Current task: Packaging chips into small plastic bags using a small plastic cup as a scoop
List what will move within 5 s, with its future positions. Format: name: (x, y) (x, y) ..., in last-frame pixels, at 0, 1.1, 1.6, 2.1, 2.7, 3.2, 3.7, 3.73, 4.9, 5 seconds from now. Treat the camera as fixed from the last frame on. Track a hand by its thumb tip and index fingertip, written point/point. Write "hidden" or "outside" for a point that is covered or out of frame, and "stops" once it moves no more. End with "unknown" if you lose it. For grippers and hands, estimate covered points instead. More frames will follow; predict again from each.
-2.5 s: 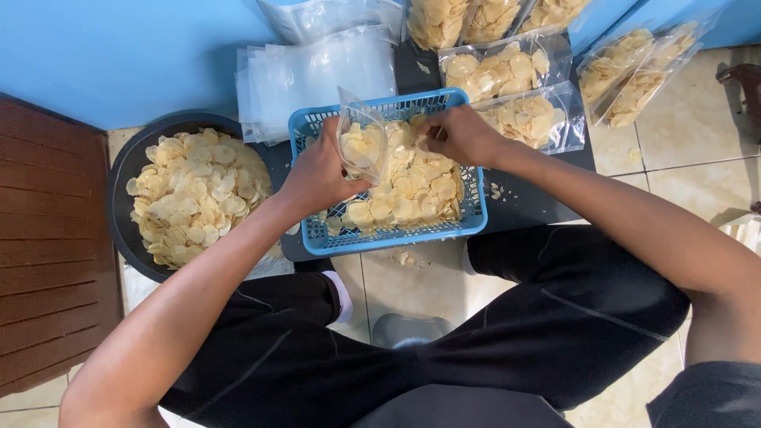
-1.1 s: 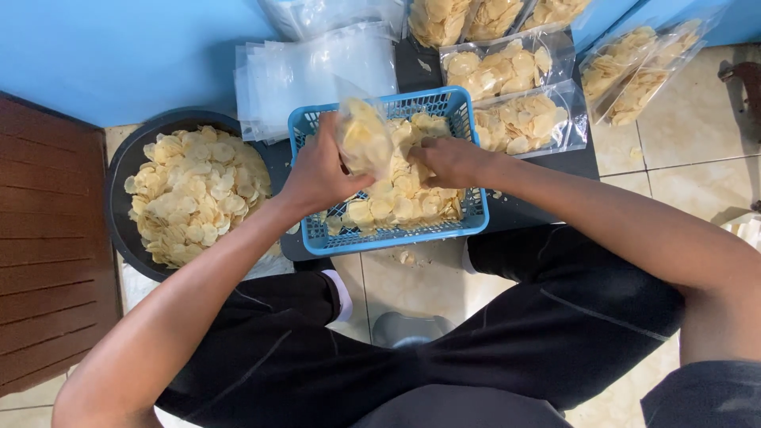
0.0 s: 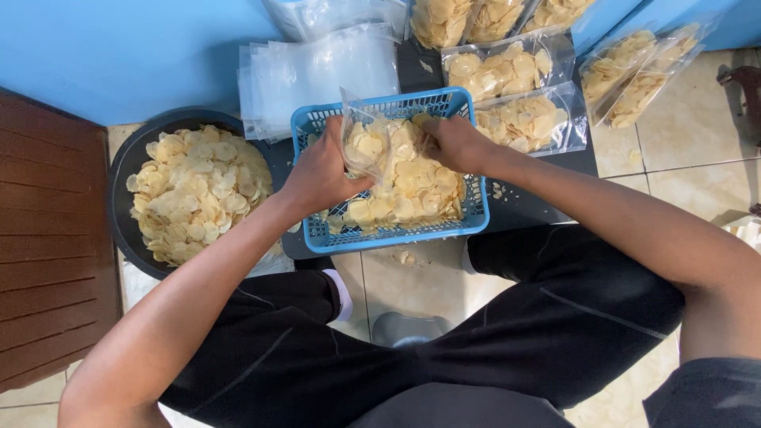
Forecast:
clear plastic bag filled with chips: (365, 145) (366, 144) (375, 141) (371, 145) (391, 153) (404, 92) (407, 88) (409, 85) (517, 55) (518, 56)
pinch of pale yellow chips: hidden (416, 150) (401, 117) hidden hidden hidden hidden hidden hidden hidden
left hand: (369, 172)/(346, 122) (373, 174)/(348, 122) (377, 177)/(349, 116) (376, 176)/(349, 113) (383, 170)/(356, 118) (406, 141)/(359, 84) (418, 146)/(373, 104) (420, 149)/(373, 104) (382, 131)/(330, 92) (347, 110)/(292, 72)
right hand: (426, 154)/(424, 139) (416, 157)/(408, 155) (405, 107)/(406, 100) (419, 114)/(393, 113) (419, 152)/(388, 129) (413, 85)/(408, 75) (385, 106)/(391, 48) (392, 98)/(395, 53) (569, 45)/(576, 53) (573, 43)/(605, 51)

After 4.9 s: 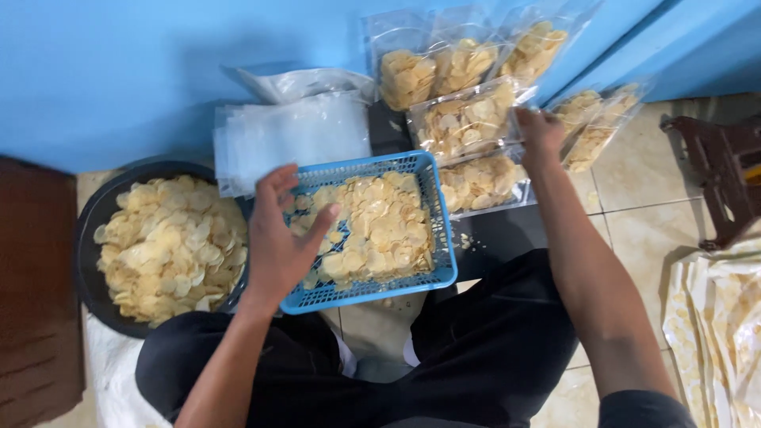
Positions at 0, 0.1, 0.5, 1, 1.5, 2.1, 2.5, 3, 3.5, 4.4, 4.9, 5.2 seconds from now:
clear plastic zip bag, nearly empty: hidden hidden hidden (298, 135) (291, 132) (350, 193) (359, 210) (361, 183) (352, 153) (364, 189) (346, 201) (353, 199)
left hand: (339, 207)/(290, 169) (305, 189)/(253, 153) (226, 149)/(194, 146) (247, 155)/(220, 145) (229, 146)/(204, 135) (380, 210)/(319, 150) (386, 224)/(328, 171) (353, 212)/(296, 127) (263, 155)/(276, 150) (379, 213)/(344, 149) (373, 206)/(357, 162) (375, 210)/(350, 157)
right hand: (518, 105)/(525, 111) (522, 104)/(550, 109) (539, 74)/(560, 49) (353, 144)/(374, 142) (344, 115)/(334, 112) (376, 198)/(388, 187) (382, 198)/(360, 194) (388, 206)/(371, 210) (402, 145)/(400, 170) (385, 179)/(383, 180) (374, 205)/(351, 199) (369, 218)/(364, 199)

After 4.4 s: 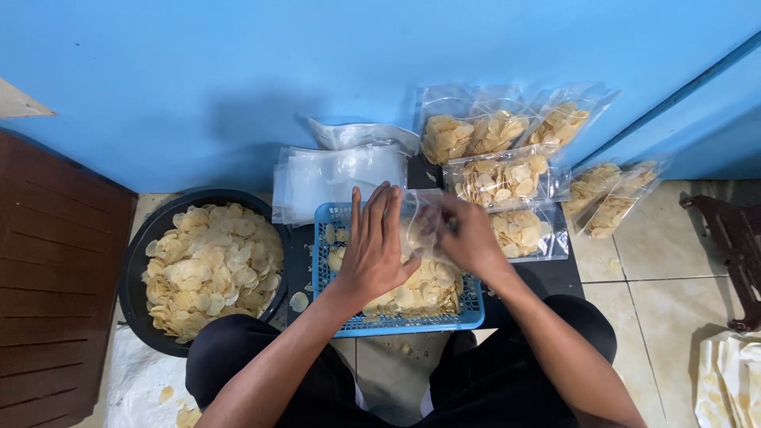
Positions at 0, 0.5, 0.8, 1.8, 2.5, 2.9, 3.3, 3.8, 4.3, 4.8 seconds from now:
clear plastic zip bag, nearly empty: (410, 224) (395, 231) (401, 231) (362, 212) (399, 225) (417, 229) (403, 265) (379, 234) stops
left hand: (419, 248)/(401, 186) (414, 241)/(410, 199) (416, 245)/(405, 194) (382, 242)/(336, 174) (396, 246)/(374, 190) (411, 274)/(405, 224) (394, 311)/(422, 228) (382, 264)/(357, 201) (377, 259)/(347, 194) (372, 268)/(356, 198)
right hand: (430, 217)/(427, 218) (422, 236)/(401, 230) (415, 248)/(411, 232) (327, 352)/(285, 299) (430, 212)/(423, 208) (440, 262)/(400, 256) (419, 293)/(413, 298) (472, 207)/(444, 207) (414, 291)/(398, 250) (453, 246)/(427, 237)

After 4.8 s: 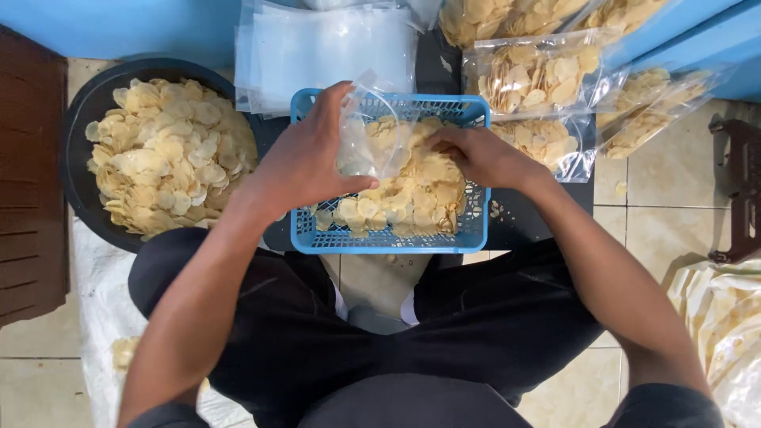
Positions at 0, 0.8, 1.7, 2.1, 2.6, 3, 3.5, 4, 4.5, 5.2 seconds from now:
pinch of pale yellow chips: (433, 143) (454, 105) hidden hidden hidden hidden hidden hidden hidden hidden
pinch of pale yellow chips: hidden hidden hidden (455, 136) (447, 129) (438, 121) hidden hidden hidden hidden
left hand: (365, 182)/(348, 87) (389, 196)/(343, 97) (382, 178)/(331, 86) (378, 177)/(327, 86) (376, 180)/(331, 91) (386, 185)/(350, 101) (386, 178)/(345, 96) (382, 181)/(340, 98) (387, 184)/(350, 103) (387, 186)/(350, 101)
right hand: (463, 160)/(433, 146) (462, 110)/(454, 90) (432, 173)/(435, 160) (453, 143)/(450, 132) (437, 164)/(434, 161) (448, 121)/(442, 102) (431, 170)/(448, 162) (447, 143)/(440, 140) (454, 124)/(447, 123) (489, 83)/(448, 65)

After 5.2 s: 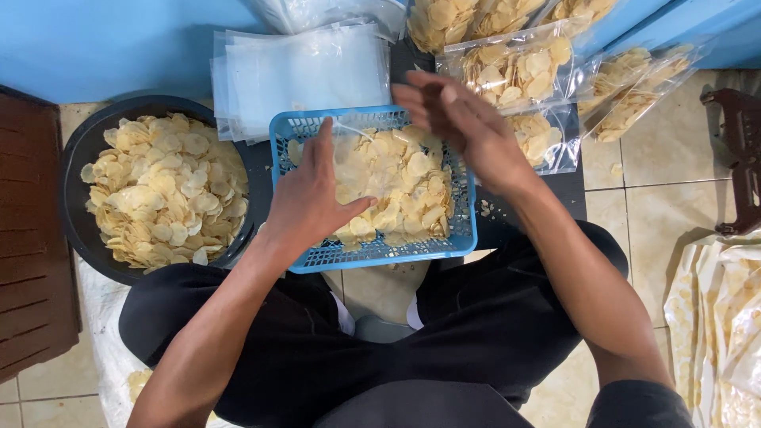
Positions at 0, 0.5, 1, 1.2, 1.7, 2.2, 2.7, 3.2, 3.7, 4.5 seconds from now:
clear plastic zip bag, nearly empty: (361, 159) (349, 153) (349, 152) (349, 152) (349, 156) (360, 158) (339, 156) (337, 165) (336, 171) (370, 142)
pinch of pale yellow chips: hidden hidden (433, 127) (431, 126) (426, 123) (419, 119) hidden hidden hidden hidden
left hand: (370, 197)/(324, 119) (357, 193)/(306, 115) (358, 192)/(305, 113) (357, 193)/(305, 114) (361, 194)/(310, 116) (367, 195)/(325, 121) (357, 191)/(319, 122) (353, 210)/(317, 107) (354, 201)/(313, 115) (420, 213)/(376, 149)
right hand: (449, 92)/(411, 75) (415, 164)/(408, 155) (433, 128)/(438, 126) (435, 136)/(428, 130) (429, 152)/(419, 137) (424, 118)/(415, 101) (451, 92)/(431, 84) (399, 148)/(404, 167) (399, 127)/(397, 119) (402, 169)/(387, 116)

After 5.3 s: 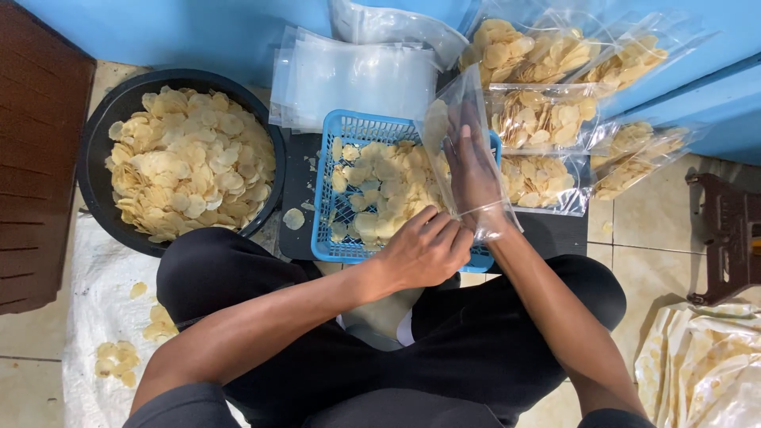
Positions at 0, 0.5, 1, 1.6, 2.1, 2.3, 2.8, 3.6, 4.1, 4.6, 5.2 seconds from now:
clear plastic zip bag, nearly empty: (466, 155) (454, 185) (447, 193) (444, 214) (437, 195) (445, 187) (360, 141) (374, 146) (389, 159) (412, 172) (393, 157)
left hand: (472, 240)/(456, 236) (471, 263)/(456, 262) (475, 273)/(459, 268) (443, 235)/(483, 201) (437, 216)/(436, 158) (463, 243)/(434, 146) (410, 161)/(327, 79) (403, 205)/(360, 105) (412, 204)/(367, 121) (416, 216)/(395, 130) (419, 199)/(371, 114)
right hand: (466, 124)/(466, 105) (450, 139)/(419, 119) (422, 140)/(406, 125) (462, 170)/(446, 157) (471, 228)/(449, 204) (455, 202)/(439, 173) (424, 211)/(406, 187) (467, 173)/(447, 157) (442, 202)/(434, 185) (496, 128)/(490, 115) (467, 163)/(467, 151)

